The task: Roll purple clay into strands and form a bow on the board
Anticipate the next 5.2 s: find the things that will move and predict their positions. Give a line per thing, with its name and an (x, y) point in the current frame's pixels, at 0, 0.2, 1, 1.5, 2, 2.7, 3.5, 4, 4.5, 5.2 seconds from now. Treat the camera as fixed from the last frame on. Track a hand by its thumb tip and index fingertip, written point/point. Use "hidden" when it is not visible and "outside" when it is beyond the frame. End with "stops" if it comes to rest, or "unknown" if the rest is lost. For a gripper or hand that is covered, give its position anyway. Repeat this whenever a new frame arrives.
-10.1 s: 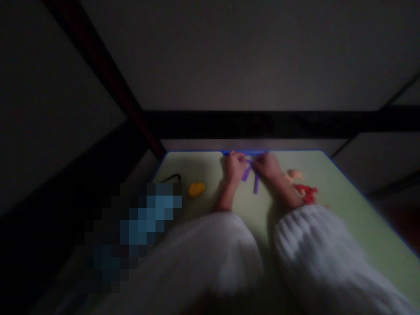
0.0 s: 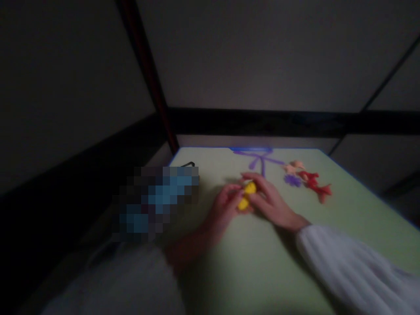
yellow clay lump: (247, 195) (250, 199) (254, 207) (248, 192) (247, 201) (246, 210) (246, 216) (256, 197) (257, 205) (257, 203)
left hand: (248, 192)/(242, 191) (252, 198)/(248, 195) (251, 206)/(241, 220) (239, 191)/(234, 192) (255, 207)/(252, 202) (252, 208)/(248, 223) unknown
right hand: (250, 190)/(241, 177) (249, 209)/(241, 197) (253, 205)/(261, 213) (253, 193)/(252, 196) (248, 206)/(252, 197) (244, 216)/(250, 220) (247, 229)/(253, 219) (254, 200)/(261, 207) (257, 196)/(254, 215) (260, 200)/(258, 202)

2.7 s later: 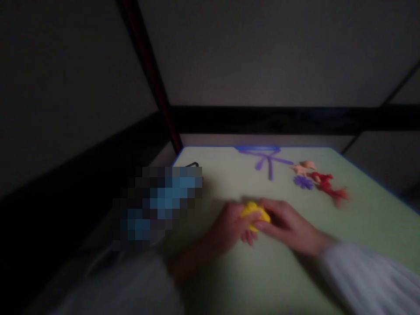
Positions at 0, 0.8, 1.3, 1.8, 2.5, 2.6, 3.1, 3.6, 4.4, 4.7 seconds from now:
yellow clay lump: (255, 215) (256, 222) (266, 201) (268, 211) (268, 208) (266, 206) (264, 203) (263, 209) (268, 202) (263, 199)
right hand: (253, 223)/(259, 225) (258, 238)/(263, 226) (264, 205)/(271, 212) (268, 202)/(265, 221) (272, 206)/(269, 207) (270, 205)/(268, 206) (262, 203)/(262, 197) (261, 207)/(263, 212) (273, 197)/(272, 208) (264, 204)/(263, 211)

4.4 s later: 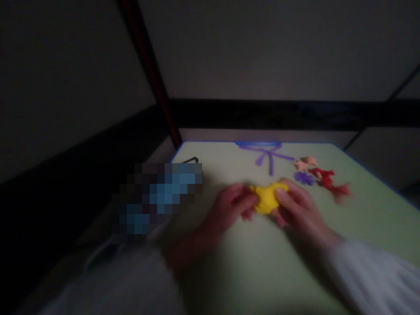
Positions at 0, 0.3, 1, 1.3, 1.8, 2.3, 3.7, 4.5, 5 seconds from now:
yellow clay lump: (268, 198) (263, 195) (265, 203) (267, 205) (263, 205) (267, 209) (259, 206) (265, 209) (263, 217)
left hand: (259, 199)/(255, 201) (261, 200)/(261, 201) (267, 212)/(262, 215) (266, 211)/(262, 216) (269, 214)/(260, 220) (267, 215)/(262, 226) (261, 208)/(258, 215) (269, 211)/(265, 220) (279, 236)/(258, 220)
right hand: (273, 193)/(272, 204) (264, 199)/(263, 207) (265, 205)/(254, 198) (271, 201)/(258, 201) (265, 203)/(266, 211) (269, 199)/(271, 213) (265, 196)/(262, 196) (262, 218)/(265, 221) (255, 216)/(261, 231)

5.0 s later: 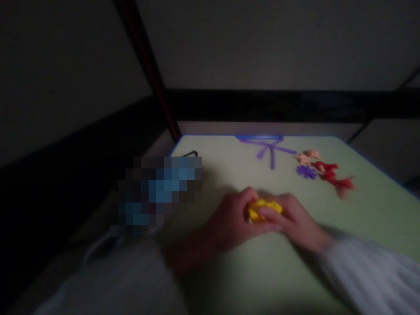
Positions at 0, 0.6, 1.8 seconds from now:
left hand: (280, 229)/(259, 213) (274, 215)/(261, 214) (282, 233)/(278, 189)
right hand: (256, 209)/(261, 224) (266, 201)/(268, 228) (272, 184)/(263, 211)

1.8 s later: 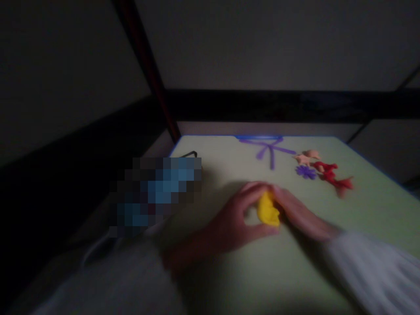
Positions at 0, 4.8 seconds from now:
right hand: (271, 185)/(263, 212) (229, 212)/(217, 184)

